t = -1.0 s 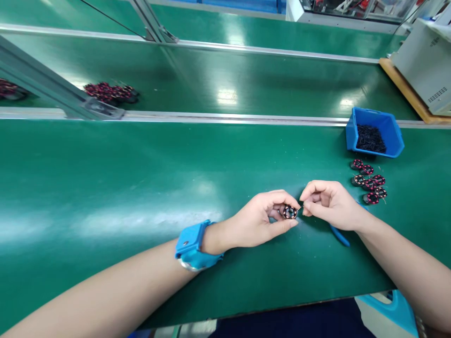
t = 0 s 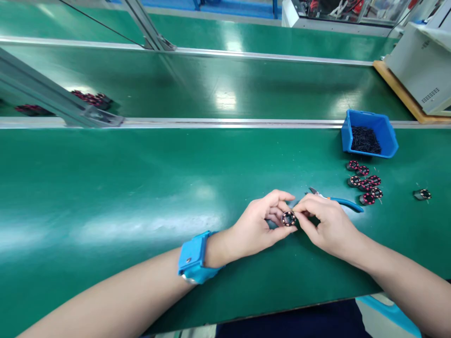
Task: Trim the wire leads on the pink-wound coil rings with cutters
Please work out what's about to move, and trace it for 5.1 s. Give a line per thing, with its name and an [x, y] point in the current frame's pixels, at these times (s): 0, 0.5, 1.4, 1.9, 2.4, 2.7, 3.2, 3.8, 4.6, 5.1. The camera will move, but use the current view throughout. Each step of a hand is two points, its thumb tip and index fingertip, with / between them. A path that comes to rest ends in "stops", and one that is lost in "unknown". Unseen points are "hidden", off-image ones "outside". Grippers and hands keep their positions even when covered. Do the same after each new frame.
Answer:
copper-wound coil ring: [288, 219] [277, 190] [280, 186] stops
copper-wound coil ring: hidden hidden [319, 197] [298, 235] [298, 233] [299, 234] [299, 233] [299, 234] [299, 234] [296, 230]
left hand: [295, 230]/[294, 203] [281, 201]/[281, 182] [339, 206]/[335, 208] [305, 252]/[309, 242] [302, 248]/[309, 240] [302, 248]/[309, 238] [301, 249]/[308, 238] [302, 248]/[309, 238] [302, 249]/[309, 239] [303, 245]/[308, 236]
right hand: [298, 214]/[296, 221] [356, 143]/[347, 131] [351, 168]/[345, 169] [312, 226]/[312, 219] [312, 226]/[312, 219] [311, 225]/[310, 220] [312, 224]/[310, 220] [313, 222]/[311, 219] [314, 225]/[312, 223] [313, 226]/[313, 225]

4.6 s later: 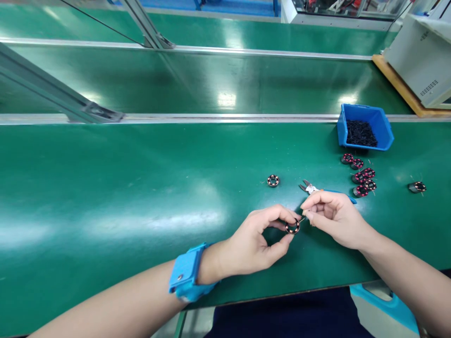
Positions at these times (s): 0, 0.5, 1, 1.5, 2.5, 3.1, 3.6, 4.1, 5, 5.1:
copper-wound coil ring: [292, 226] [290, 222] [289, 221] [291, 225] [295, 226] [294, 224] [278, 196] [265, 172] stops
pink-wound coil ring: [347, 159] [347, 159] [347, 159] [347, 159] [347, 159] [347, 159] [347, 159] [343, 156] [291, 208] [292, 208]
left hand: [292, 238]/[299, 228] [292, 234]/[297, 225] [291, 233]/[296, 223] [291, 238]/[299, 230] [293, 238]/[304, 220] [294, 236]/[298, 213] [288, 185]/[296, 167] [344, 162]/[343, 149] [305, 218]/[296, 210] [305, 218]/[296, 211]
right hand: [304, 215]/[302, 214] [302, 215]/[304, 215] [302, 222]/[308, 215] [302, 222]/[307, 216] [309, 220]/[303, 224] [305, 225]/[294, 229] [359, 135]/[357, 131] [364, 124]/[357, 127] [308, 200]/[309, 204] [307, 200]/[309, 205]

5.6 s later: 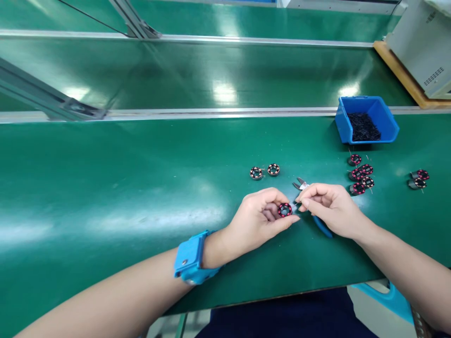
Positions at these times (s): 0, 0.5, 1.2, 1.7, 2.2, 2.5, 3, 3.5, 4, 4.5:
pink-wound coil ring: [285, 209] [288, 213] [287, 213] [267, 177] [264, 172] stops
pink-wound coil ring: [354, 160] [354, 160] [354, 160] [354, 160] [344, 161] [339, 162] [276, 216] [279, 216] stops
left hand: [298, 219]/[290, 212] [300, 222]/[292, 214] [297, 221]/[291, 216] [281, 181]/[277, 168] [346, 159]/[344, 160] [338, 168]/[338, 169] [279, 225]/[282, 217] [280, 225]/[289, 219] stops
right hand: [300, 202]/[302, 207] [300, 210]/[298, 216] [299, 215]/[288, 218] [358, 127]/[354, 124] [353, 128]/[348, 123] [359, 116]/[352, 122] [299, 208]/[296, 214] stops

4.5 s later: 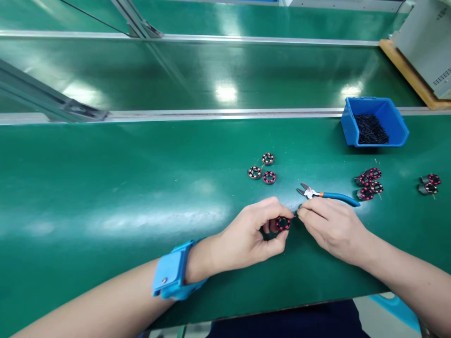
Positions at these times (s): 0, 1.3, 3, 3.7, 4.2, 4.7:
pink-wound coil ring: [283, 223] [289, 226] [263, 175] stops
pink-wound coil ring: hidden hidden hidden hidden [340, 175] [302, 222]

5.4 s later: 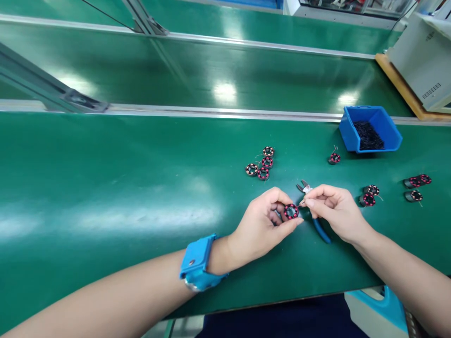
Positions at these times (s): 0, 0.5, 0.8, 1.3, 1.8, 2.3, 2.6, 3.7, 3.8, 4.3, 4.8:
pink-wound coil ring: [291, 211] [291, 212] [291, 214] [293, 219] [280, 189] hidden hidden [273, 180] stops
pink-wound coil ring: [334, 159] [334, 159] [334, 159] [334, 159] [334, 159] hidden hidden [286, 214] stops
left hand: [302, 221]/[291, 211] [302, 221]/[292, 211] [301, 222]/[292, 213] [301, 226]/[294, 224] [283, 197]/[282, 190] [322, 161]/[339, 165] unknown
right hand: [302, 202]/[305, 203] [303, 203]/[305, 205] [301, 210]/[299, 212] [303, 215]/[300, 221] [354, 161]/[347, 150] [360, 136]/[356, 135] [361, 131]/[358, 133] [296, 196]/[297, 197] [296, 197]/[297, 197] [295, 198]/[296, 197] [299, 209]/[292, 207]

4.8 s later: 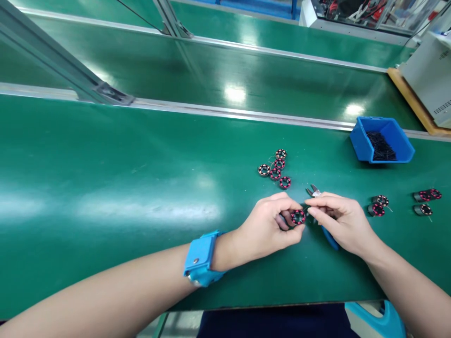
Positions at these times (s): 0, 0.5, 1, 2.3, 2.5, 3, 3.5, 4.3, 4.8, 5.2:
pink-wound coil ring: [298, 217] [299, 221] [290, 208] [281, 195] stops
pink-wound coil ring: [376, 209] [376, 209] [376, 209] [329, 218] [309, 214] stops
left hand: [302, 228]/[305, 220] [301, 230]/[302, 225] [289, 219]/[292, 211] [337, 232]/[335, 214] [314, 234]/[311, 215] [318, 227]/[308, 216] [317, 227]/[307, 213] stops
right hand: [309, 212]/[302, 210] [310, 215]/[300, 220] [327, 206]/[318, 202] [343, 185]/[345, 183] [318, 201]/[318, 197] [321, 198]/[323, 196] [319, 196]/[321, 195] [318, 199]/[319, 205] [334, 190]/[319, 197] [324, 212]/[316, 214]

